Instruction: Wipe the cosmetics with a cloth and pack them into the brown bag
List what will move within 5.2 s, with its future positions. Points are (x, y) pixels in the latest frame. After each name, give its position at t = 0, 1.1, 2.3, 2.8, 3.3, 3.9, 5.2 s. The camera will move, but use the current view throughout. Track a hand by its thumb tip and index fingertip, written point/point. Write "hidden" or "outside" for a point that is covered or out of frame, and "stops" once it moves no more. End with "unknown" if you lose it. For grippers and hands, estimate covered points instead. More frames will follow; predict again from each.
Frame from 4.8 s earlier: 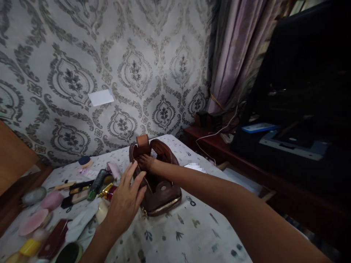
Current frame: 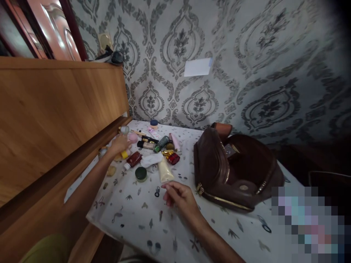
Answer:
frosted cream jar with gold lid: (103, 153) (103, 153) (134, 159) (166, 180) (173, 178) (178, 179) (182, 189)
white wiping cloth: (152, 159) (152, 159) (152, 159) (152, 159) (152, 159) (128, 160) (180, 175)
left hand: (131, 141)/(128, 140) (168, 174)/(172, 167) (136, 159)/(136, 153) (160, 171)/(163, 171) (146, 157)/(147, 158) (123, 159)/(124, 160) (176, 175)/(177, 175)
right hand: (164, 184)/(161, 191) (180, 176)/(174, 179) (169, 190)/(165, 182) (166, 189)/(167, 174) (181, 179)/(175, 181) (185, 176)/(175, 175) (187, 175)/(176, 178)

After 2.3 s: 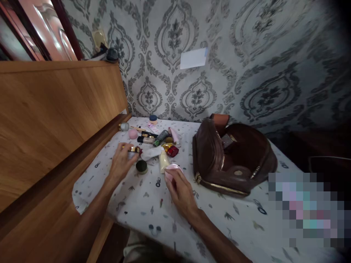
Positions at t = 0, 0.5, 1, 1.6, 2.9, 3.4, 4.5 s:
frosted cream jar with gold lid: (133, 153) (163, 171) (170, 168) (175, 169) (178, 178) (173, 174) (184, 165)
round pink compact: (173, 169) hidden hidden hidden hidden hidden (180, 180)
white wiping cloth: (151, 153) (151, 153) (151, 153) (129, 155) (179, 164) (167, 168) (172, 166)
left hand: (135, 153)/(134, 148) (158, 162)/(160, 163) (145, 152)/(146, 152) (124, 155)/(125, 156) (172, 165)/(173, 165) (168, 157)/(166, 159) (172, 160)/(170, 162)
right hand: (166, 179)/(163, 172) (164, 178)/(165, 166) (177, 168)/(172, 171) (181, 166)/(172, 165) (183, 165)/(173, 168) (181, 171)/(172, 164) (194, 161)/(181, 159)

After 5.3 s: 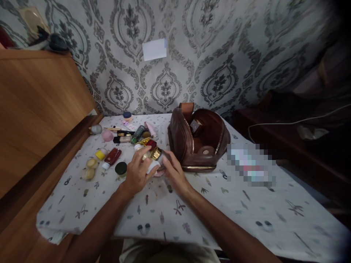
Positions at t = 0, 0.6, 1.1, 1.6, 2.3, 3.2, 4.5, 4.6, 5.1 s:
frosted cream jar with gold lid: (157, 157) (155, 161) (152, 165) (149, 166) (160, 159) (159, 161) (165, 155) stops
white wiping cloth: (152, 167) (148, 164) (141, 166) (134, 177) (145, 164) (143, 158) (152, 167) stops
left hand: (156, 164)/(154, 163) (152, 159)/(152, 155) (149, 153)/(148, 157) (147, 153)/(144, 157) (147, 152)/(148, 152) (147, 156)/(149, 151) (158, 168)/(160, 161) stops
right hand: (163, 157)/(159, 151) (152, 168)/(154, 153) (152, 175)/(146, 162) (149, 178)/(149, 160) (153, 166)/(162, 148) (163, 158)/(157, 155) (170, 151)/(163, 151) (167, 154)/(161, 154) (170, 150)/(162, 151)

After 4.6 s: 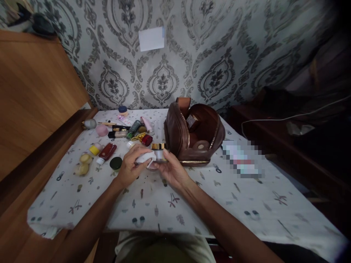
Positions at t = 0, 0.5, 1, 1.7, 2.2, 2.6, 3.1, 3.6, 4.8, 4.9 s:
right hand: (163, 149)/(157, 148) (166, 145)/(158, 145) (159, 152)/(156, 148) (160, 151)/(158, 146) (157, 155)/(153, 150) (164, 146)/(158, 146) (165, 146)/(162, 145) (163, 150)/(160, 149) (161, 151)/(155, 150) (159, 154)/(154, 150)

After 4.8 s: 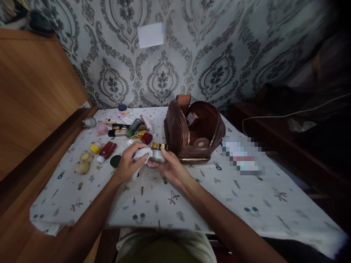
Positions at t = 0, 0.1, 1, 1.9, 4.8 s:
right hand: (161, 148)/(155, 148) (159, 151)/(154, 148) (165, 144)/(157, 145) (156, 153)/(161, 144) (171, 126)/(167, 124)

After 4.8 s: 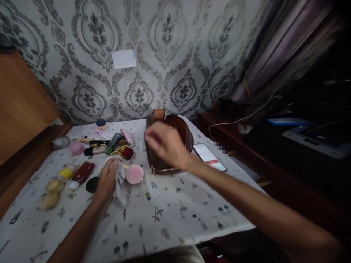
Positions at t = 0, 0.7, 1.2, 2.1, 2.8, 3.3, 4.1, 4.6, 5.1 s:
round pink compact: (134, 174) (134, 175) (130, 177) (131, 172) (136, 159) (140, 163) (134, 162) stops
white wiping cloth: hidden (126, 169) (126, 191) (119, 182) (125, 164) (129, 170) (125, 169) (125, 165) (123, 166)
right hand: (146, 141)/(143, 139) (127, 191)/(134, 162) (132, 186)/(132, 171) (136, 176)/(135, 168) (138, 163)/(141, 155) (137, 165)/(137, 155) (138, 162)/(137, 158) (140, 158)/(139, 160) (135, 164)/(135, 159)

